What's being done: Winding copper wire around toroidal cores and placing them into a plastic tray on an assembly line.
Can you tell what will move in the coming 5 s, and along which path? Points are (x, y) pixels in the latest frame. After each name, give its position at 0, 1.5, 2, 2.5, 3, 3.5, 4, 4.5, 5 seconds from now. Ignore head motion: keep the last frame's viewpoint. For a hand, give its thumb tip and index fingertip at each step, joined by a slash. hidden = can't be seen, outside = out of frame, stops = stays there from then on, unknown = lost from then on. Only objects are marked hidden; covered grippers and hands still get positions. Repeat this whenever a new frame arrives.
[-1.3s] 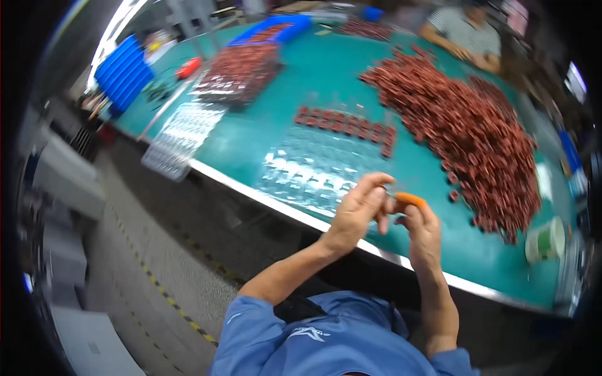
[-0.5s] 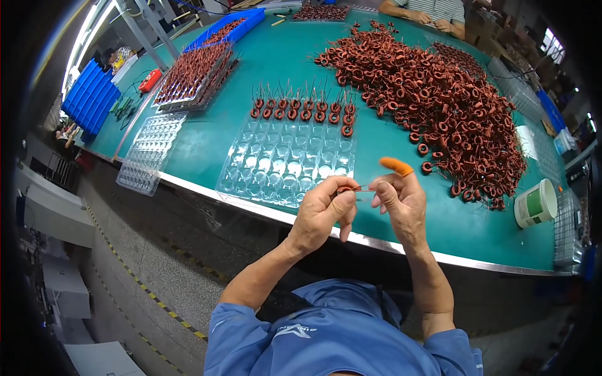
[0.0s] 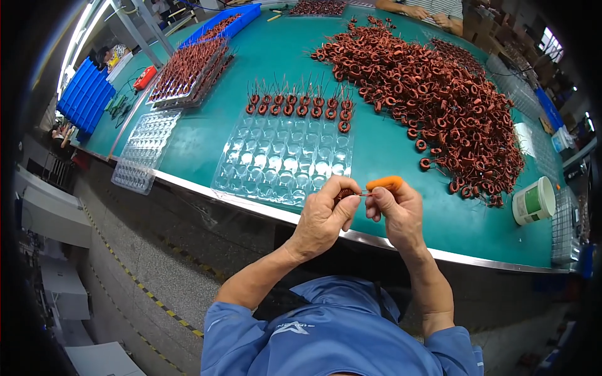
copper-wound toroidal coil: (345, 196) hidden (353, 188) (365, 187) (338, 195) (343, 205) (351, 207) (341, 203) (338, 208)
left hand: (356, 198)/(358, 193) (356, 214)/(353, 207) (358, 190)/(356, 161) (364, 187)/(374, 182) (347, 194)/(352, 188) (357, 209)/(355, 190) (362, 214)/(358, 195) (352, 210)/(352, 196) (343, 212)/(340, 195)
right hand: (378, 188)/(367, 186) (376, 195)/(380, 201) (375, 183)/(375, 189) (375, 188)/(373, 171) (377, 173)/(359, 169) (363, 201)/(369, 189) (375, 195)/(369, 192) (372, 194)/(369, 188) (382, 184)/(363, 189)

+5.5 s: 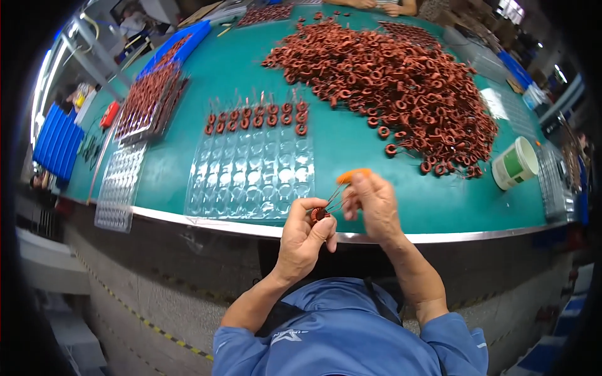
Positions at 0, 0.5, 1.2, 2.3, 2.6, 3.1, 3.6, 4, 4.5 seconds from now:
copper-wound toroidal coil: (319, 215) (311, 216) (272, 126) stops
copper-wound toroidal coil: hidden hidden hidden (421, 133) (399, 119) (357, 120) (357, 122) (369, 116) (362, 110)
left hand: (330, 219)/(325, 204) (323, 221)/(318, 205) (298, 199)/(296, 190) (314, 190)/(310, 167) (382, 141)/(369, 114) (352, 116)/(366, 118) (357, 122)/(362, 118) (362, 116)/(372, 113) (358, 103)/(371, 108)
right hand: (356, 172)/(340, 183) (324, 201)/(323, 193) (295, 122)/(289, 102) (428, 115)/(419, 120) (407, 103)/(397, 110) (364, 97)/(358, 99) (364, 106)/(361, 106) (371, 101)/(366, 103) (376, 100)/(380, 94)

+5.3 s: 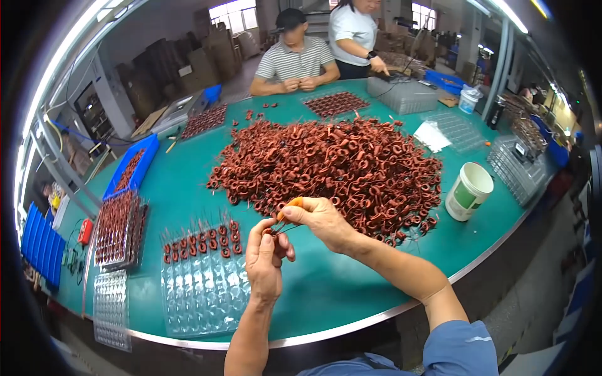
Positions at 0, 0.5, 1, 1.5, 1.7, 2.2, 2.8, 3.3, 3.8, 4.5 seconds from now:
copper-wound toroidal coil: (270, 235) (269, 227) (281, 228) (274, 237) (269, 241) (268, 225) (284, 246) (281, 229) (292, 220) hidden
left hand: (267, 234)/(272, 220) (267, 232)/(262, 218) (280, 233)/(275, 219) (261, 232)/(283, 232) (276, 237)/(279, 223) (260, 227)/(262, 216) (293, 253)/(285, 239) (278, 237)/(272, 227) (277, 235)/(279, 227) (270, 228)/(278, 227)
right hand: (285, 209)/(281, 215) (289, 212)/(285, 215) (297, 200)/(295, 215) (286, 211)/(287, 218) (287, 210)/(283, 218) (296, 192)/(291, 205) (289, 231)/(297, 238) (284, 219)/(290, 225) (280, 215)/(279, 219) (278, 220)/(284, 217)

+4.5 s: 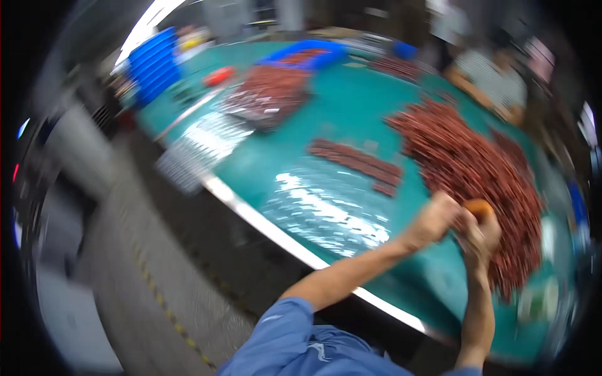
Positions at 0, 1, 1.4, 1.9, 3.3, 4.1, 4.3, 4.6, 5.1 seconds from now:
copper-wound toroidal coil: hidden (462, 222) (466, 223) (391, 174) (377, 181) stops
copper-wound toroidal coil: hidden hidden hidden hidden hidden (464, 207) (456, 206) (457, 221) (461, 210)
left hand: (454, 207)/(457, 212) (460, 218)/(463, 219) (467, 225)/(469, 218) (447, 273)/(459, 266) (451, 272)/(452, 269) (466, 217)/(465, 193) (458, 207)/(458, 198) (460, 211)/(462, 219) (461, 209)/(461, 214)
right hand: (464, 208)/(466, 210) (468, 217)/(475, 209) (475, 217)/(478, 207) (397, 164)/(396, 161) (477, 183)/(481, 178) (476, 194)/(476, 187) (473, 200)/(474, 192) (469, 209)/(472, 197) (471, 205)/(469, 200)

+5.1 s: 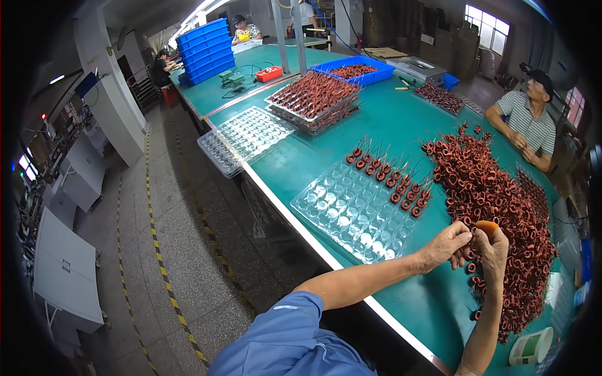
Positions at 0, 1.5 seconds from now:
left hand: (469, 233)/(468, 239) (465, 222)/(469, 226)

